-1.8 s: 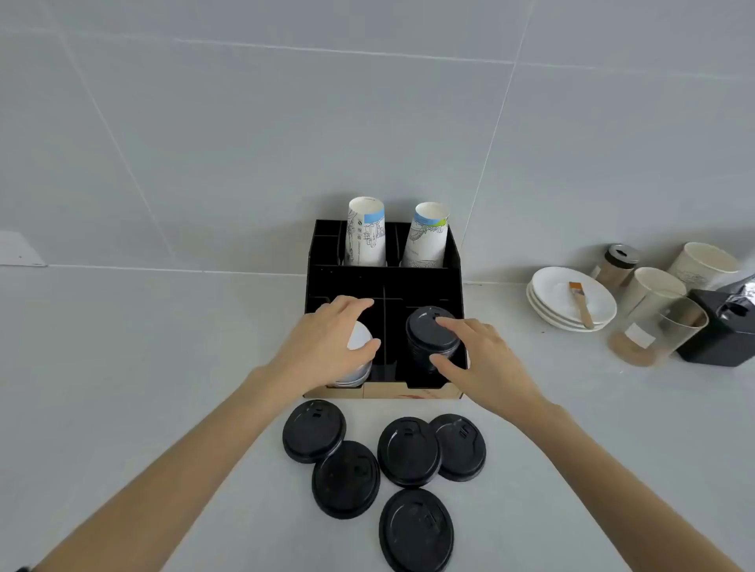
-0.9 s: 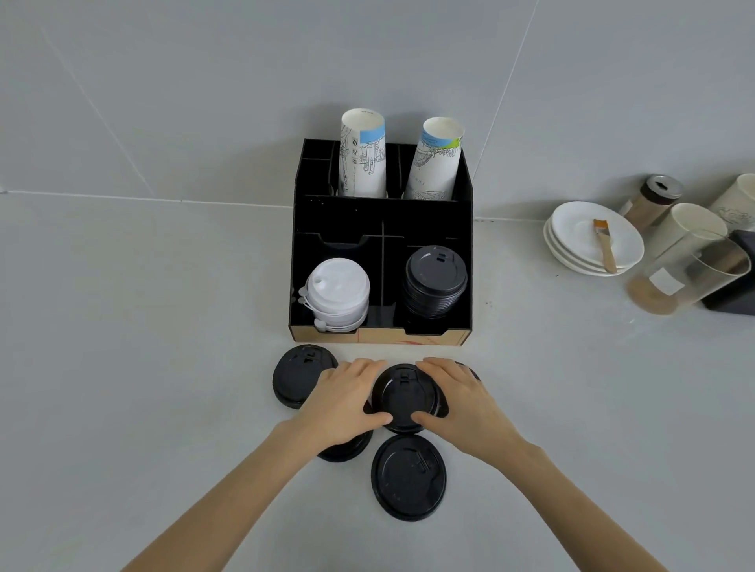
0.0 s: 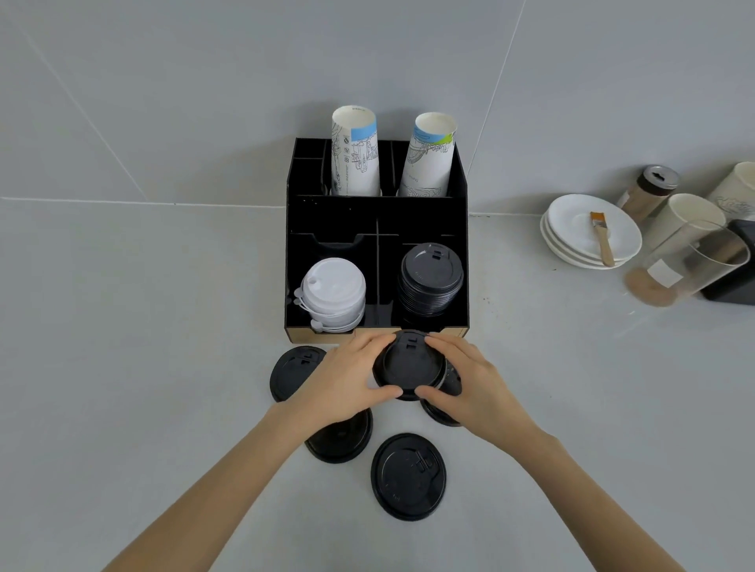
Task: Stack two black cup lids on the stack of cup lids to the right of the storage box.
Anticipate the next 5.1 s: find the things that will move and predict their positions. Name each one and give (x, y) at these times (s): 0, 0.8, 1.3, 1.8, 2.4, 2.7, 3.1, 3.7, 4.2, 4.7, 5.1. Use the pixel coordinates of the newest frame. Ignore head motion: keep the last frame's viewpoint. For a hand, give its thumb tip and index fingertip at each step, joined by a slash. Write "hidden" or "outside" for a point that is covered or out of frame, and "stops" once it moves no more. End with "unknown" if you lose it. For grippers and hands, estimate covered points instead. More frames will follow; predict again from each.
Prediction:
black cup lid: (410, 363) (434, 266) (435, 261) (437, 263) (437, 263) (437, 263) (437, 263) (437, 263) (437, 263) hidden hidden
black cup lid: (445, 397) (445, 397) (445, 397) (445, 397) (445, 397) (455, 390) (454, 390) (451, 350) (441, 285) (435, 262) (433, 265)
left hand: (404, 385)/(401, 326) (425, 287)/(418, 243) (424, 281)/(419, 244) (420, 288)/(415, 249) (440, 365)/(440, 322) (444, 401)/(441, 351) (445, 410)/(443, 359) (441, 367)/(433, 315) (433, 302)/(421, 257) (427, 281)/(415, 240) (427, 281)/(414, 242)
right hand: (414, 386)/(420, 332) (440, 289)/(454, 250) (440, 284)/(452, 248) (450, 290)/(462, 250) (470, 366)/(484, 323) (461, 406)/(474, 360) (460, 414)/(469, 370) (465, 373)/(470, 326) (456, 304)/(462, 260) (445, 281)/(453, 243) (443, 284)/(452, 247)

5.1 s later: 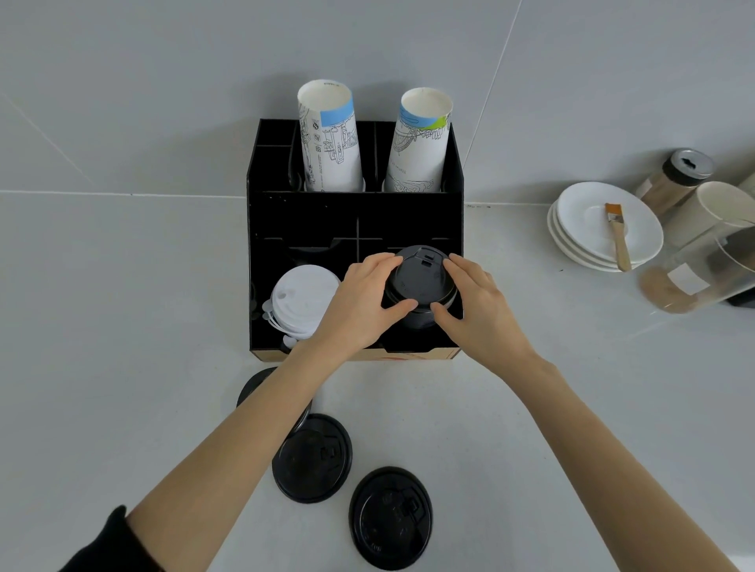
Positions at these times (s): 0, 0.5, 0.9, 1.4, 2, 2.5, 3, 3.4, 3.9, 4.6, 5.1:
black cup lid: (313, 458) (313, 458) (313, 458) (313, 458) (310, 461) (327, 447) (360, 408) (388, 360) (415, 291) (422, 271) (426, 275)
left hand: (414, 297)/(400, 249) (369, 329)/(357, 280) (304, 408)/(294, 357) (279, 471)/(269, 421) (293, 487)/(283, 437) (311, 471)/(300, 418) (350, 429)/(336, 364) (380, 382)/(367, 313) (412, 313)/(389, 256) (432, 294)/(391, 255) (433, 300)/(394, 257)
right hand: (433, 300)/(444, 255) (418, 327)/(423, 276) (362, 403)/(367, 350) (325, 476)/(329, 414) (322, 484)/(325, 419) (341, 471)/(343, 406) (382, 434)/(378, 367) (416, 384)/(410, 323) (434, 314)/(432, 260) (440, 289)/(424, 237) (443, 294)/(429, 239)

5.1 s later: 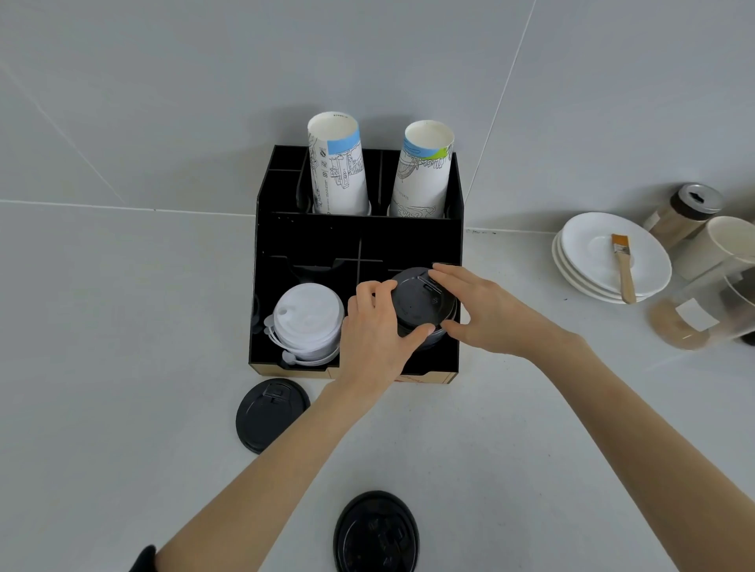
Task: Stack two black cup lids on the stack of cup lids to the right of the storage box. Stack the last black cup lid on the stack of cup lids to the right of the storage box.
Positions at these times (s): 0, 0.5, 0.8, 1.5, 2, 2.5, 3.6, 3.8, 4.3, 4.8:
black cup lid: (375, 538) (375, 538) (375, 538) (378, 537) (379, 532) (391, 477) (417, 310) (420, 303) stops
left hand: (429, 324)/(392, 280) (394, 355)/(372, 307) (376, 428)/(367, 376) outside/(366, 486) (368, 571)/(370, 488) (386, 529)/(374, 435) (417, 338)/(391, 284) (421, 327)/(395, 275) (422, 322)/(399, 276) (421, 320)/(400, 275)
right hand: (439, 318)/(428, 264) (436, 340)/(433, 279) (422, 417)/(423, 357) outside/(396, 497) (392, 571)/(392, 498) (408, 511)/(407, 445) (438, 337)/(432, 280) (438, 325)/(433, 271) (438, 318)/(433, 265) (436, 319)/(434, 265)

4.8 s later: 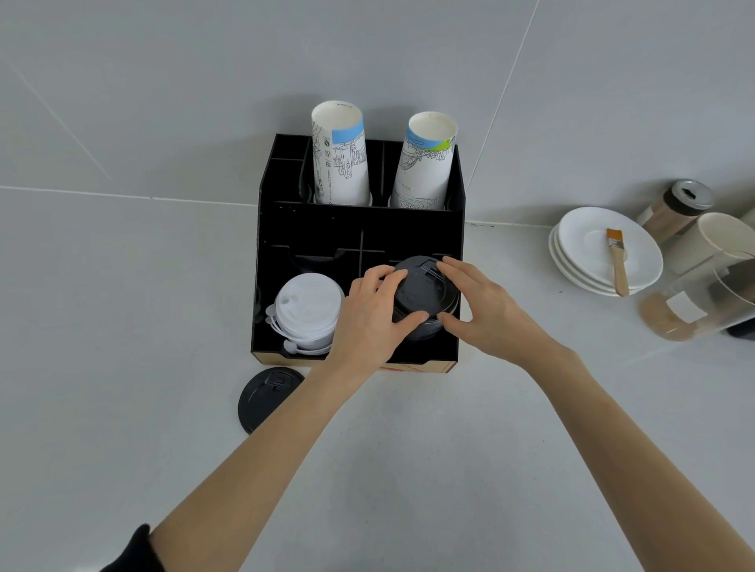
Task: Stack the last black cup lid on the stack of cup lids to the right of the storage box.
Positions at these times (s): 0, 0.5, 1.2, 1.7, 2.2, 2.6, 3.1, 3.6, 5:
black cup lid: (269, 399) (269, 399) (269, 399) (272, 404) (275, 409) (290, 401) (345, 361) (402, 314) (425, 285)
left hand: (423, 310)/(402, 266) (357, 335)/(342, 290) (255, 415)/(241, 368) (262, 425)/(249, 375) (264, 430)/(255, 377) (281, 426)/(270, 365) (338, 387)/(327, 316) (393, 335)/(379, 268) (415, 302)/(405, 249)
right hand: (437, 309)/(436, 256) (392, 333)/(392, 279) (298, 424)/(308, 375) (289, 425)/(299, 376) (293, 428)/(305, 381) (308, 426)/(319, 374) (368, 391)/(382, 340) (422, 342)/(438, 295) (438, 312)/(454, 275)

